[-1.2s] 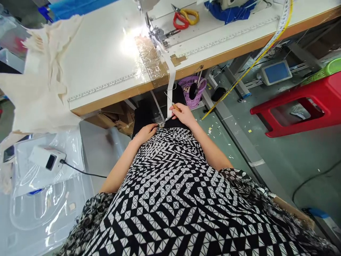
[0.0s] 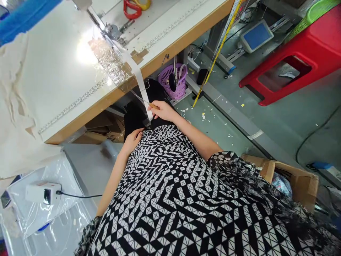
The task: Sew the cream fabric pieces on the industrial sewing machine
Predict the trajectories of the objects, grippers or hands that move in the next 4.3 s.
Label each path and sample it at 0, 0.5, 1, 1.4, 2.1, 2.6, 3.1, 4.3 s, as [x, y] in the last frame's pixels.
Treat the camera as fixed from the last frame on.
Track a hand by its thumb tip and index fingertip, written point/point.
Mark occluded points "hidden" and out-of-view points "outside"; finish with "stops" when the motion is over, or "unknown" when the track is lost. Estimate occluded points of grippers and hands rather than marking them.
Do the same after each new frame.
white elastic tape: [140, 80] [139, 76] [140, 79] [140, 79] [140, 80] [140, 79] [140, 79] [129, 69]

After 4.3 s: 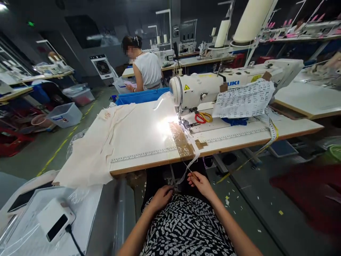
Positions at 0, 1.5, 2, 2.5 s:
wooden-handled awl: [192, 173] hidden hidden [167, 133]
cream fabric piece: [84, 165] [93, 162] [92, 160] [143, 149]
white elastic tape: [196, 153] [192, 142] stops
left hand: [172, 191]/[176, 189] [94, 152]/[96, 157] [85, 147]/[87, 151] [147, 141]/[150, 146]

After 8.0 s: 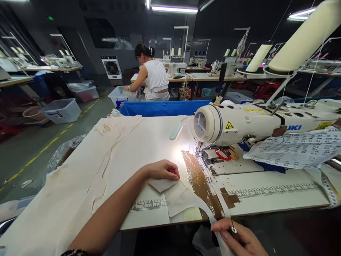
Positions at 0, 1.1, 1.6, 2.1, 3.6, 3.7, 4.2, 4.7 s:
wooden-handled awl: [233, 226] outside outside outside [277, 255] [273, 250] [252, 227] [232, 206]
cream fabric piece: [186, 201] [215, 210] [222, 215] [221, 209] [216, 189] [215, 187] [213, 182] [213, 180]
left hand: [179, 180]/[175, 178] [195, 179]/[194, 164] [203, 183]/[197, 162] [205, 176]/[198, 159] [203, 172]/[202, 162] stops
right hand: [215, 222]/[209, 227] outside outside outside [260, 243]/[245, 241] [257, 239]/[243, 237] [241, 220]/[228, 218] [229, 206]/[218, 198]

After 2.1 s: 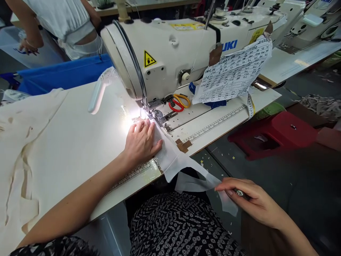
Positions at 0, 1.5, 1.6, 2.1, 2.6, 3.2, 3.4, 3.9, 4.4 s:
wooden-handled awl: [239, 193] [214, 178] [212, 176] [198, 166] [184, 156] [184, 158] [185, 159] [187, 162] [179, 152]
cream fabric piece: [177, 162] [170, 147] [169, 146] [168, 142] [168, 140] [166, 144] [167, 143] [166, 144] [163, 138]
left hand: [161, 139]/[153, 124] [158, 136]/[157, 126] [158, 136]/[157, 126] [158, 135]/[158, 127] [157, 134]/[156, 126] [153, 134]/[154, 125] [152, 133]/[154, 124] [153, 133]/[155, 124] [154, 136]/[156, 127]
right hand: [226, 188]/[215, 192] [203, 176]/[194, 179] [202, 174]/[192, 177] [190, 165]/[181, 168] [182, 157]/[172, 155] [177, 161]/[170, 158] [181, 161]/[173, 162] [184, 163]/[176, 165] [179, 156]/[170, 155]

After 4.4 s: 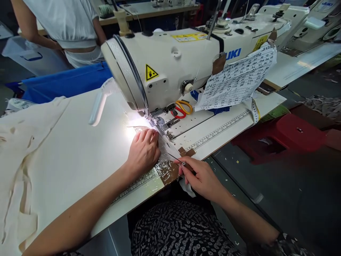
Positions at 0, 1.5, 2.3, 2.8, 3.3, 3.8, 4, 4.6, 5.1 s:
wooden-handled awl: [183, 163] [141, 24] [175, 166] [175, 190] [149, 200] [147, 193] [162, 150] [164, 136] [164, 136]
cream fabric piece: [165, 147] [160, 141] [163, 156] [158, 173] [152, 160] [154, 153] [155, 143] [157, 148] [157, 147]
left hand: [156, 145]/[158, 135] [151, 135]/[154, 137] [153, 134]/[153, 132] [151, 134]/[153, 130] [151, 130]/[151, 131] [153, 131]/[152, 131] [152, 130]/[153, 131] [151, 129]/[150, 131] [151, 129]/[150, 131]
right hand: [182, 167]/[173, 166] [149, 38]/[150, 42] [175, 170]/[167, 169] [169, 190]/[154, 186] [155, 197]/[141, 188] [159, 197]/[145, 188] [170, 158]/[161, 149] [166, 142]/[162, 140] [166, 142]/[162, 140]

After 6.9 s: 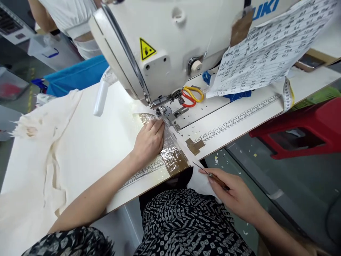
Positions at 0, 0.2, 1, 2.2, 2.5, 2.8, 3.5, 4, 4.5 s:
wooden-handled awl: [209, 175] [209, 182] hidden [189, 144] [184, 137] [182, 136] [173, 137] [171, 141] [170, 129]
cream fabric piece: [188, 156] [188, 161] [185, 172] [174, 154] [170, 152] [168, 152] [168, 152] [161, 141] [161, 136]
left hand: [160, 134]/[166, 124] [160, 133]/[166, 124] [155, 132]/[163, 122] [154, 128]/[166, 123] [153, 127]/[163, 120] [155, 130]/[165, 124] [157, 128]/[163, 121] [156, 118]/[156, 121] [157, 118]/[157, 121]
right hand: [210, 177]/[198, 174] [205, 182]/[194, 183] unknown

